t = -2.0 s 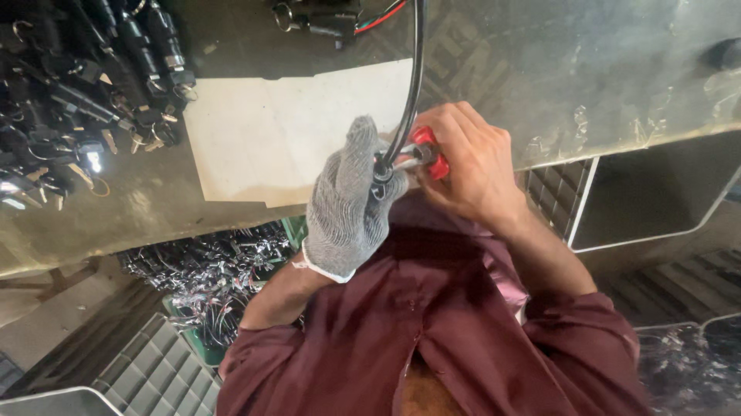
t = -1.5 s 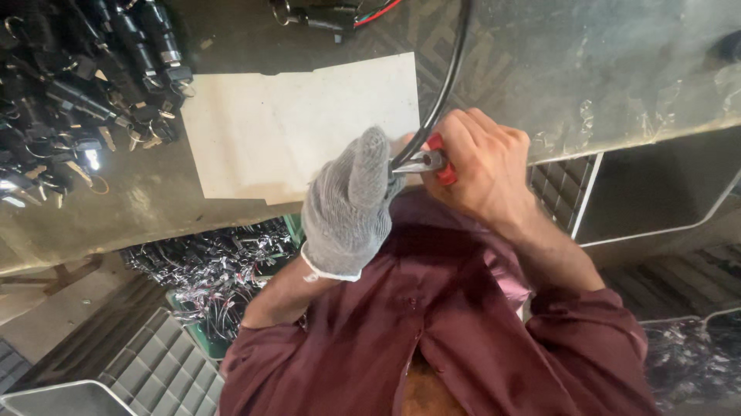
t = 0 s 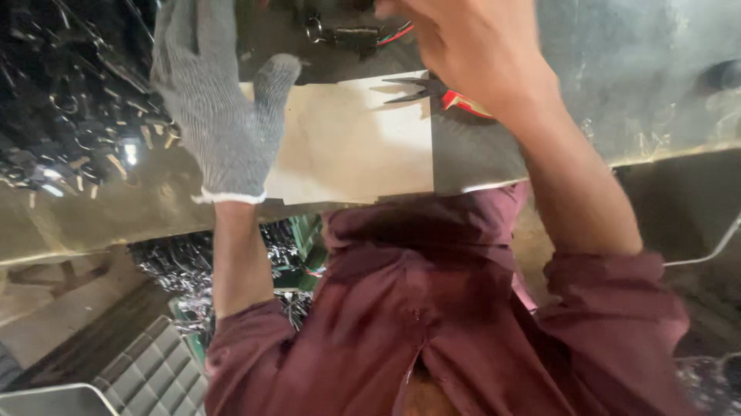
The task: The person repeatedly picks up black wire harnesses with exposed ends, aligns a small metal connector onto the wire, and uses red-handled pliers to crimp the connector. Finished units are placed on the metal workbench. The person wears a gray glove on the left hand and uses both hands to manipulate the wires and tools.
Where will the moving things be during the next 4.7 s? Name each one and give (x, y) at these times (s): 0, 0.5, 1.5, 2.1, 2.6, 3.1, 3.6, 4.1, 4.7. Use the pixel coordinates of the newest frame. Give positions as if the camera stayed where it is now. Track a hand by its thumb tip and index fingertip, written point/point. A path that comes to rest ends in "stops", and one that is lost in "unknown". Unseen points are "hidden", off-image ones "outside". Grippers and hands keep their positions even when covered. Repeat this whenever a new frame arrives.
black wire harness with key switch: hidden (486, 106) (515, 258) (372, 114) (319, 158) (321, 132) (331, 123) (363, 126) (378, 112)
left hand: (296, 68)/(233, 8) (414, 170)/(416, 162) (483, 275)/(491, 261) (375, 145)/(393, 130) (398, 178)/(384, 155) (419, 173)/(389, 139) (406, 156)/(373, 117) (425, 184)/(434, 136) (417, 172)/(420, 162)

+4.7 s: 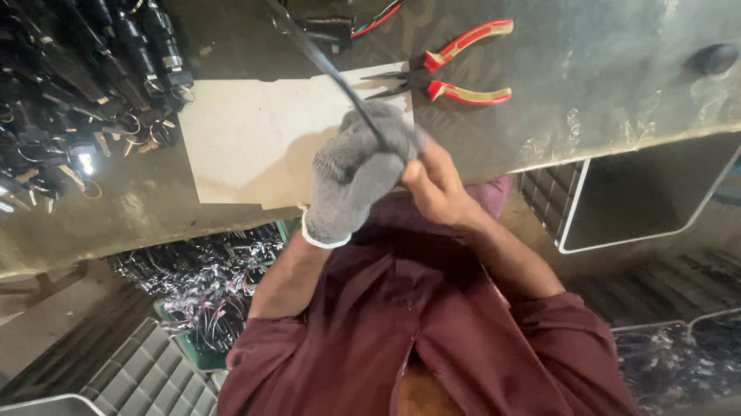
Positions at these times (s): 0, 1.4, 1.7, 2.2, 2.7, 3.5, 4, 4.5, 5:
red-handled needle-nose pliers: (440, 76) (425, 148) (418, 150) (423, 161) (423, 165) (416, 165) (418, 166) (447, 86) (517, 62)
black wire harness with key switch: (357, 104) (454, 114) (444, 106) (424, 116) (442, 110) (449, 112) (436, 143) hidden hidden
black wire harness with key switch: (351, 30) (351, 30) (351, 30) (351, 30) (351, 30) (351, 30) (351, 30) (351, 30) (407, 103)
left hand: (401, 168)/(403, 158) (387, 188)/(379, 152) (381, 188)/(376, 106) (407, 195)/(364, 128) (369, 175)/(368, 136) (400, 199)/(373, 125) (402, 204)/(384, 131) (324, 83)/(279, 3) (369, 184)/(377, 163)
right hand: (408, 168)/(395, 135) (398, 157)/(420, 127) (384, 136)/(423, 121) (402, 160)/(415, 128) (409, 160)/(424, 145) (402, 161)/(409, 144) (404, 170)/(411, 146) (406, 119)/(460, 63) (418, 103)/(377, 111)

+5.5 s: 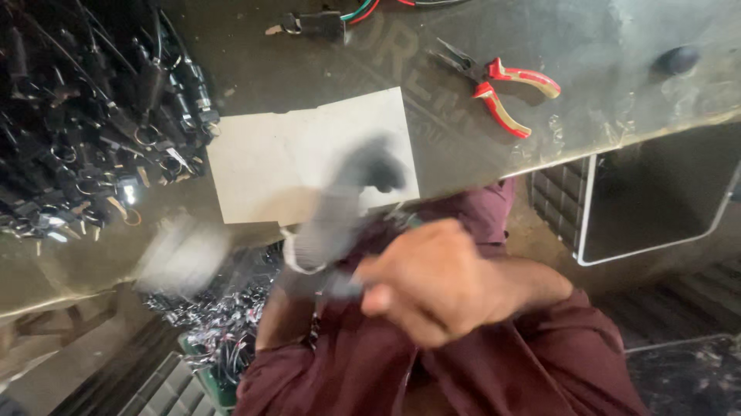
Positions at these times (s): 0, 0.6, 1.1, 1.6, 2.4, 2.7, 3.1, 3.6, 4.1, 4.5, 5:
black wire harness with key switch: (353, 260) (364, 229) (389, 245) (496, 164) (425, 137) (452, 151) (434, 143) (425, 140) stops
left hand: (366, 191)/(388, 161) (270, 238)/(333, 220) (390, 238)/(392, 215) (399, 217)/(421, 208) (382, 188)/(361, 146) (408, 199)/(390, 160) (399, 184)/(385, 150) (396, 186)/(384, 157) (395, 190)/(388, 159) (398, 193)/(386, 157) (405, 193)/(389, 150)
right hand: (346, 291)/(342, 272) (373, 233)/(385, 219) (410, 261)/(400, 211) (694, 112)/(625, 81) (444, 136)/(433, 137) (469, 144)/(457, 141) (432, 153)/(450, 136) (411, 170)/(407, 157) (432, 176)/(404, 169) (409, 178)/(419, 161) (417, 170)/(418, 150)

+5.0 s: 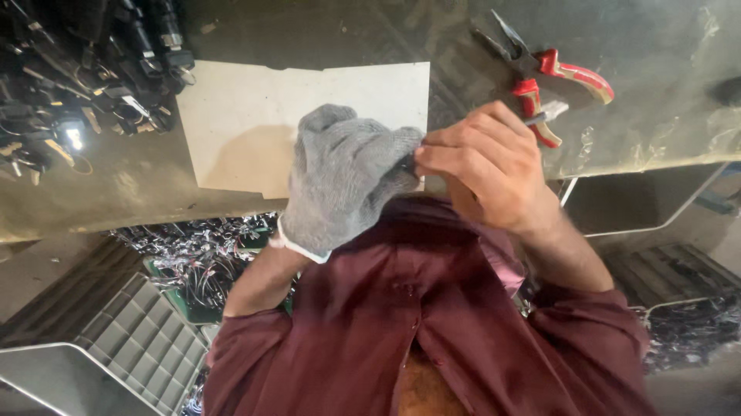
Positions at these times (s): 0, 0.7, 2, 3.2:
black wire harness with key switch: (452, 147) (468, 199) (513, 107) (306, 117)
left hand: (409, 178)/(402, 132) (444, 227)/(410, 207) (477, 140)/(481, 132) (398, 151)/(384, 124)
right hand: (428, 158)/(435, 138) (496, 282)/(510, 159) (639, 74)/(659, 41) (425, 151)/(421, 116)

